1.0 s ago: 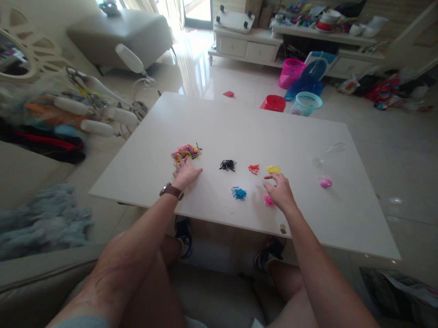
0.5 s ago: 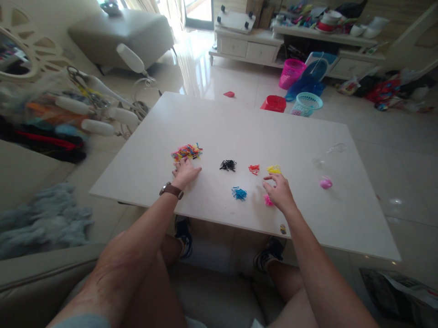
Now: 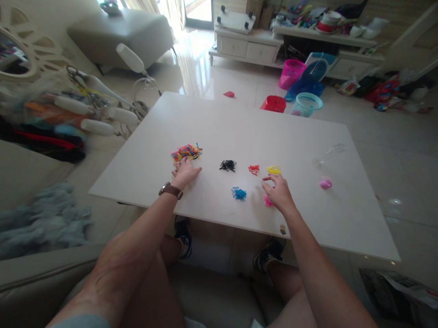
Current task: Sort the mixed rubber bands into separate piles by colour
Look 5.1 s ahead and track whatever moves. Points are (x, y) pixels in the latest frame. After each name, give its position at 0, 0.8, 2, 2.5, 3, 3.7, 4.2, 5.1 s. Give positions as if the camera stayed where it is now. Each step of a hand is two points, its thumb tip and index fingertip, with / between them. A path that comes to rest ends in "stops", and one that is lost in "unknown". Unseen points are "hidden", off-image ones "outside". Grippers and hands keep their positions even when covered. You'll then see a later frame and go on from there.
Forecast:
right hand: (264, 183)/(262, 180) (262, 184)/(261, 181) (260, 185)/(259, 182) (260, 185)/(259, 183) (259, 186)/(258, 183) (259, 186)/(258, 183) (258, 187)/(257, 184) (251, 186)/(248, 182)

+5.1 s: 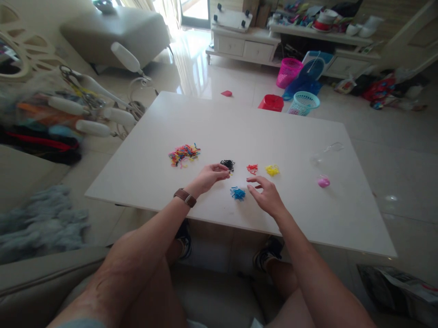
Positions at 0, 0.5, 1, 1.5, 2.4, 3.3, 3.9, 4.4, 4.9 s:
black rubber band: (229, 171) (240, 176) (235, 172) (229, 169) hidden hidden hidden hidden hidden
yellow rubber band: hidden (238, 178) (274, 171) (276, 169) hidden hidden hidden hidden hidden
pink rubber band: hidden hidden hidden hidden hidden hidden (226, 172) (238, 182) (274, 188)
yellow rubber band: hidden hidden hidden hidden hidden hidden (225, 174) (236, 182) (234, 179)
left hand: (231, 173)/(227, 171) (241, 177)/(236, 174) (235, 175)/(233, 174) (230, 174)/(230, 172) (215, 170)/(210, 161) (202, 173)/(188, 164) (226, 172)/(228, 171) (235, 181)/(237, 180) (233, 179)/(235, 177)
right hand: (249, 186)/(246, 181) (242, 191)/(236, 183) (270, 179)/(270, 172) (270, 179)/(272, 171) (265, 181)/(265, 177) (263, 183)/(263, 179) (257, 182)/(254, 179) (243, 190)/(238, 187) (275, 182)/(273, 188)

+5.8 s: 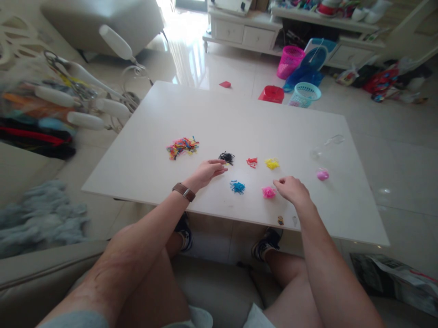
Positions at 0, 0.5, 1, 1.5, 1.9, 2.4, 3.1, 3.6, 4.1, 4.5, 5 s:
yellow rubber band: (225, 169) (236, 174) (244, 174) (277, 165) (276, 164) hidden hidden hidden hidden hidden hidden
left hand: (224, 167)/(226, 164) (238, 176)/(239, 172) (242, 178)/(244, 173) (232, 167)/(234, 167) (223, 168)/(223, 165) (198, 166)/(181, 156) (196, 163)/(180, 155) (225, 170)/(219, 161) (226, 167)/(223, 154) (208, 166)/(193, 156) (205, 166)/(193, 155)
right hand: (275, 182)/(277, 189) (256, 181)/(253, 181) (245, 187)/(241, 179) (271, 173)/(275, 165) (269, 173)/(272, 165) (269, 173)/(269, 168) (268, 174)/(267, 170) (264, 174)/(264, 172) (263, 175)/(262, 173) stops

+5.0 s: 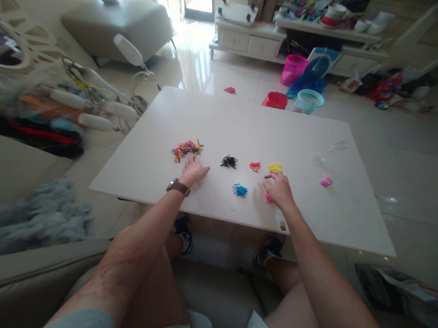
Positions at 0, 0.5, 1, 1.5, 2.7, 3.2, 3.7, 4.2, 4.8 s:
yellow rubber band: hidden (201, 152) (225, 158) (246, 170) (279, 168) hidden hidden hidden hidden
yellow rubber band: hidden hidden hidden (209, 153) (209, 153) (209, 153) (209, 153) (239, 169) (245, 175)
left hand: (208, 168)/(197, 158) (202, 153)/(202, 158) (218, 156)/(224, 159) (239, 167)/(244, 171) (223, 164)/(225, 162) (210, 166)/(205, 157) (215, 165)/(212, 154) (235, 172)/(240, 171) (241, 178)/(246, 177)
right hand: (265, 180)/(264, 179) (265, 180)/(264, 178) (258, 180)/(256, 175) (247, 187)/(243, 174) (272, 177)/(274, 169) (273, 179)/(274, 176) (276, 180)/(276, 176) (256, 183)/(252, 177) (247, 189)/(242, 178)

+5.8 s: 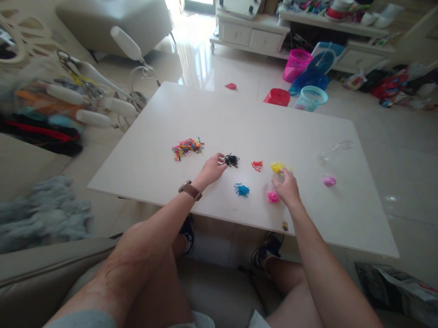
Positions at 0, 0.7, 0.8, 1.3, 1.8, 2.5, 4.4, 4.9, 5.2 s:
yellow rubber band: hidden hidden hidden hidden (198, 146) (243, 172) hidden hidden hidden
red rubber band: hidden hidden hidden hidden hidden (242, 174) (246, 182) (246, 176) (246, 177)
left hand: (224, 165)/(225, 159) (199, 164)/(185, 157) (197, 164)/(183, 158) (196, 160)/(175, 150) (201, 147)/(201, 146) (245, 175)/(242, 172) (249, 183)/(246, 182) (250, 177)/(244, 176) (249, 178)/(244, 175)
right hand: (274, 178)/(277, 169) (271, 178)/(272, 174) (271, 178)/(271, 174) (270, 179)/(270, 175) (268, 179)/(268, 176) (259, 177)/(257, 173) unknown

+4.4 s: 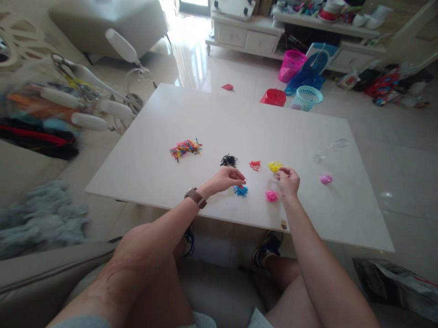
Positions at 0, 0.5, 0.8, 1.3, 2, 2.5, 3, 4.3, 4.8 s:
red rubber band: (244, 182) (244, 175) (244, 177) (257, 167) hidden hidden hidden hidden hidden
left hand: (248, 183)/(245, 182) (248, 177)/(243, 176) (247, 178)/(242, 175) (238, 172)/(238, 173) (225, 168)/(226, 166) (203, 170)/(187, 155) (199, 167)/(182, 152) (238, 173)/(237, 172) (239, 174)/(240, 174)

